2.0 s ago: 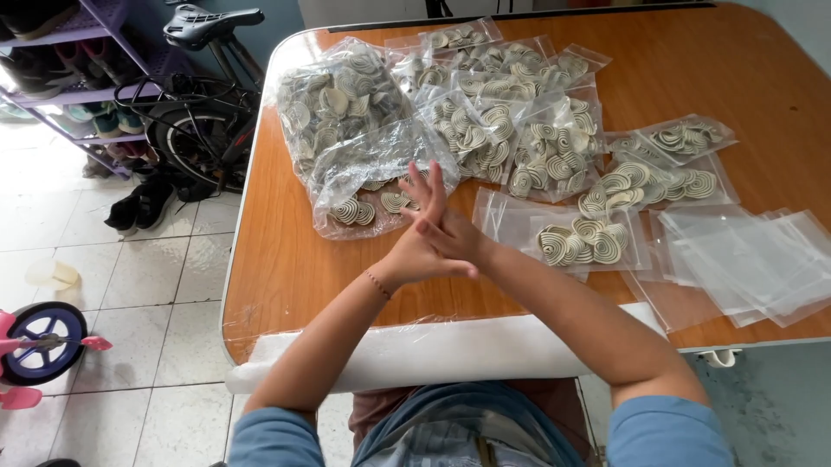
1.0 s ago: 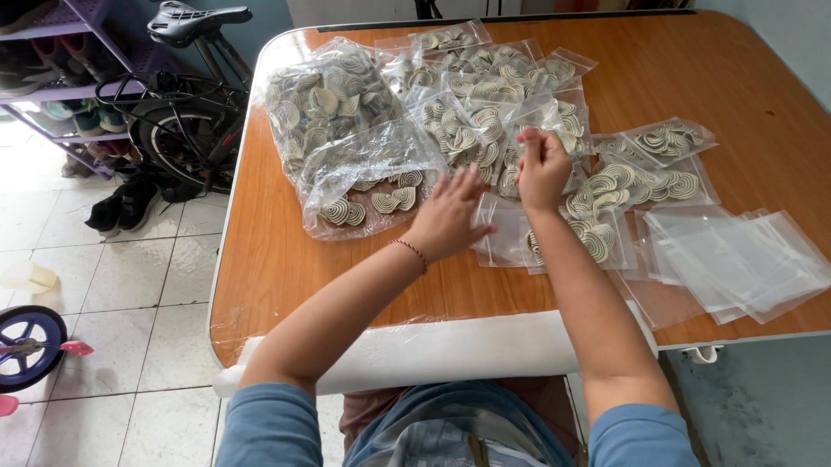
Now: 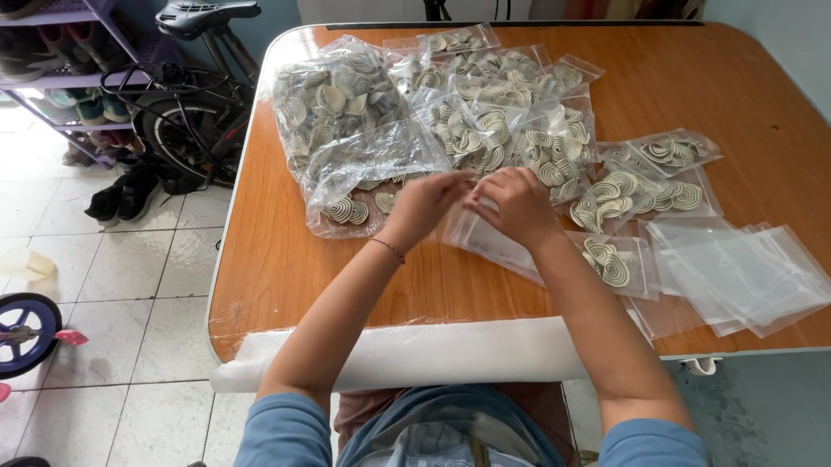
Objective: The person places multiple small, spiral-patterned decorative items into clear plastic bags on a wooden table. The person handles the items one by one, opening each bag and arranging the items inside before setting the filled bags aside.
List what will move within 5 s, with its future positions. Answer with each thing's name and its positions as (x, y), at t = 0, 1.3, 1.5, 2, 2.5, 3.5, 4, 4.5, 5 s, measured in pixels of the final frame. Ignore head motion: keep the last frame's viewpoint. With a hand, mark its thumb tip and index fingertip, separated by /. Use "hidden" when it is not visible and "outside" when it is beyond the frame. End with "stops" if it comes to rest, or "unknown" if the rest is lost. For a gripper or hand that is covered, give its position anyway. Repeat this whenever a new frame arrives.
empty clear plastic bag: (483, 231) (426, 190) (428, 198) (441, 155) (408, 148) (435, 150) (433, 141) (447, 130) (448, 133)
left hand: (460, 189)/(471, 175) (399, 191)/(411, 182) (396, 194)/(412, 188) (409, 194)/(411, 185) (417, 192)/(408, 171) (416, 195)/(412, 172) (405, 198)/(415, 173) (407, 196)/(414, 170) (406, 192)/(395, 156)
right hand: (467, 203)/(479, 196) (451, 180)/(458, 180) (445, 182)/(457, 178) (425, 190)/(425, 175) (417, 199)/(413, 191) (417, 199)/(421, 198) (410, 205)/(415, 204) (418, 198)/(426, 199) (414, 199)/(424, 202)

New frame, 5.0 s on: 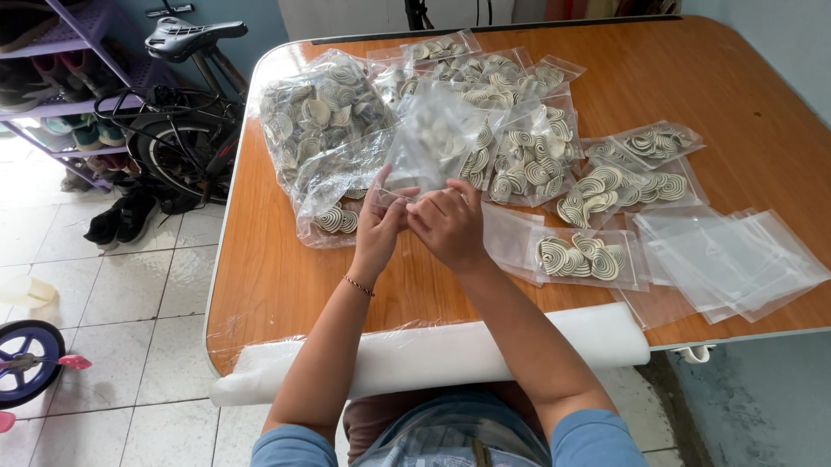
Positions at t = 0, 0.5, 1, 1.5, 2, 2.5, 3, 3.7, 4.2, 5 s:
empty clear plastic bag: (430, 143) (421, 146) (393, 134) (390, 122) (378, 116) (398, 163) (395, 143) (389, 134) (411, 162) (426, 171)
left hand: (399, 201)/(386, 166) (401, 202)/(352, 160) (390, 201)/(369, 191) (373, 199)/(371, 187) (390, 198)/(360, 159) (385, 192)/(389, 173) (390, 193)/(392, 169) (405, 198)/(405, 177) (352, 181)/(348, 157) (378, 187)/(383, 176)
right hand: (407, 207)/(417, 210) (408, 204)/(416, 206) (411, 206)/(409, 202) (404, 204)/(401, 186) (410, 206)/(411, 183) (412, 192)/(408, 187) (406, 208)/(403, 201) (460, 173)/(451, 156) (481, 165)/(478, 160) (472, 167)/(468, 160)

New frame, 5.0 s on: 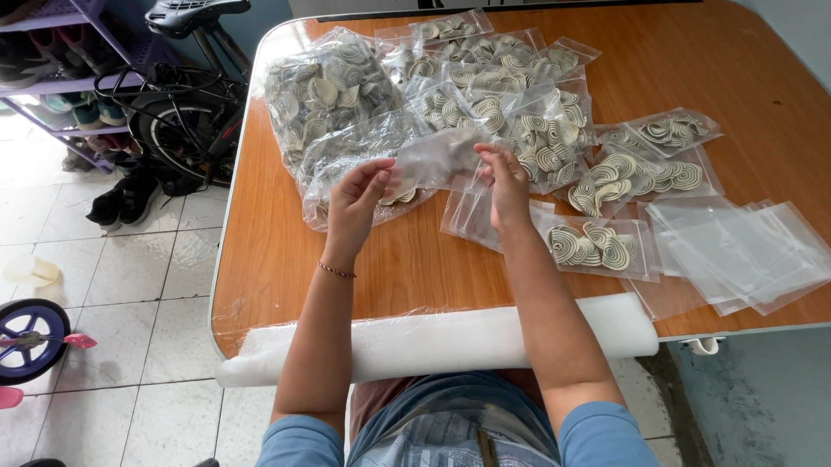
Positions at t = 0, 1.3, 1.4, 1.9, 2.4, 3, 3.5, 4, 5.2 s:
empty clear plastic bag: (435, 157) (424, 156) (424, 154) (417, 143) (414, 141) (409, 144) (410, 148) (411, 150) (412, 156)
left hand: (386, 173)/(391, 161) (374, 174)/(377, 159) (375, 174)/(376, 159) (384, 173)/(376, 152) (380, 173)/(372, 152) (375, 172)/(367, 153) (374, 171)/(367, 156) (376, 171)/(364, 167) (369, 164)/(359, 163)
right hand: (483, 154)/(479, 147) (473, 152)/(478, 143) (474, 152)/(478, 144) (468, 156)/(471, 145) (465, 157)/(467, 144) (462, 159)/(463, 146) (460, 159)/(462, 146) (457, 162)/(457, 149) (456, 161)/(464, 156)

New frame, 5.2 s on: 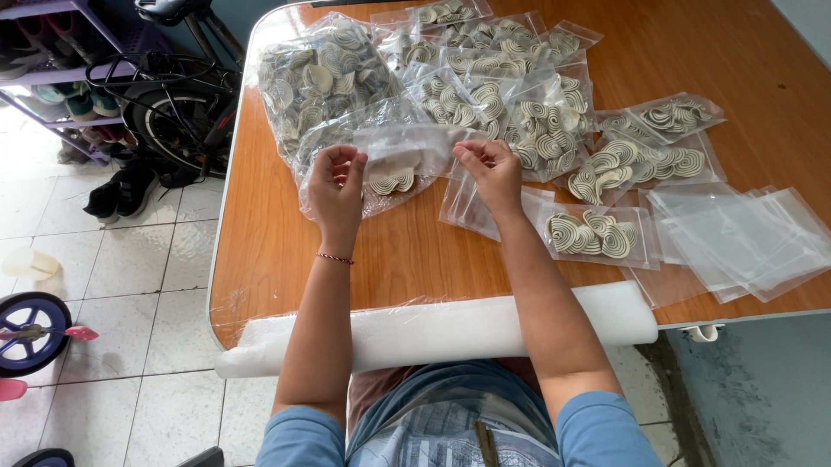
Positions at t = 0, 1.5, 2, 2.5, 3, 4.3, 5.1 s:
empty clear plastic bag: (408, 145) (411, 139) (410, 141) (404, 143) (404, 148) (391, 140) (397, 140)
left hand: (364, 154)/(354, 153) (365, 162)/(361, 143) (361, 161)/(359, 144) (354, 159)/(351, 142) (356, 155)/(353, 139) (344, 151)/(331, 139) (358, 154)/(349, 148)
right hand: (454, 150)/(462, 144) (465, 142)/(483, 132) (469, 137)/(485, 136) (468, 139)/(476, 143) (464, 144)/(457, 155) (459, 149)/(450, 159) (459, 152)/(454, 166)

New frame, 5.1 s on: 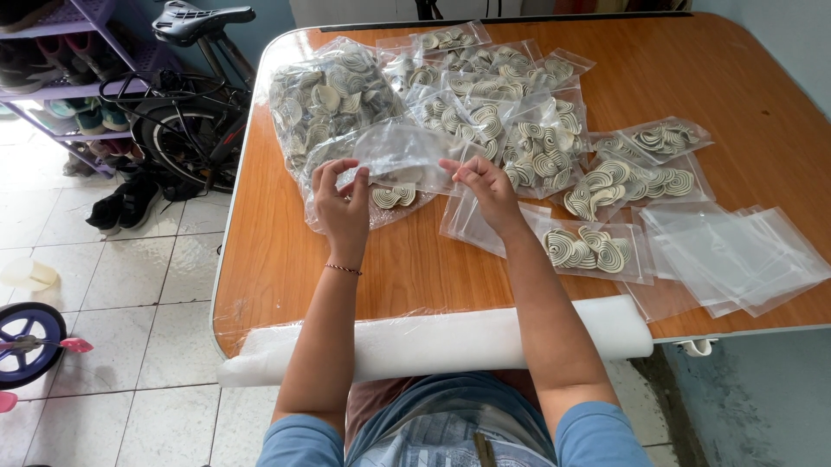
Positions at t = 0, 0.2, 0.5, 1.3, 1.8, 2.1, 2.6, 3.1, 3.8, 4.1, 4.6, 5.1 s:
empty clear plastic bag: (403, 156) (404, 159) (415, 165) (418, 166) (415, 161) (419, 166) (418, 168) (419, 165) (423, 168) (423, 165) (419, 169) (405, 171)
left hand: (365, 169)/(357, 163) (364, 166)/(358, 169) (368, 172)/(364, 173) (379, 179)/(372, 179) (385, 181)/(373, 177) (389, 179)/(377, 179) (375, 172)/(368, 174) (369, 171)/(362, 167) (373, 175)/(365, 176) (386, 184)/(363, 170) (371, 177)/(358, 174) (357, 168)/(343, 155)
right hand: (461, 168)/(457, 181) (465, 167)/(461, 179) (469, 166)/(476, 181) (482, 168)/(487, 182) (469, 175)/(475, 185) (465, 175)/(472, 186) (466, 170)/(452, 177) (476, 165)/(459, 163) (487, 163)/(459, 168) (490, 158)/(458, 163) (484, 161)/(455, 167) (488, 160)/(454, 158)

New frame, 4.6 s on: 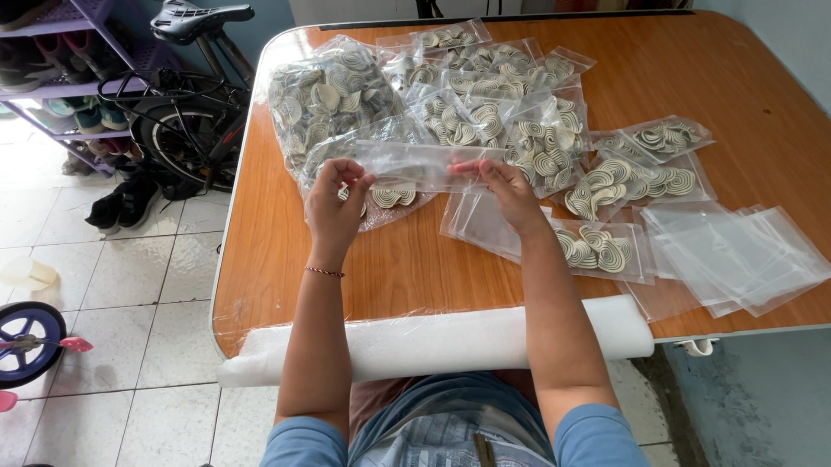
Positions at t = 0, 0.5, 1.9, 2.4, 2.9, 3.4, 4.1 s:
empty clear plastic bag: (419, 167) (406, 169) (348, 246) (363, 248) stops
left hand: (371, 176)/(359, 172) (358, 166)/(343, 153) (405, 246)/(383, 203) (411, 260)/(390, 215) (405, 264)/(391, 218) (407, 276)/(393, 227) (406, 276)/(393, 225)
right hand: (485, 159)/(456, 165) (489, 158)/(455, 157) (446, 187)/(443, 186) (412, 211)/(410, 200) (406, 200)/(399, 190) (372, 185)/(385, 182) (391, 189)/(402, 183)

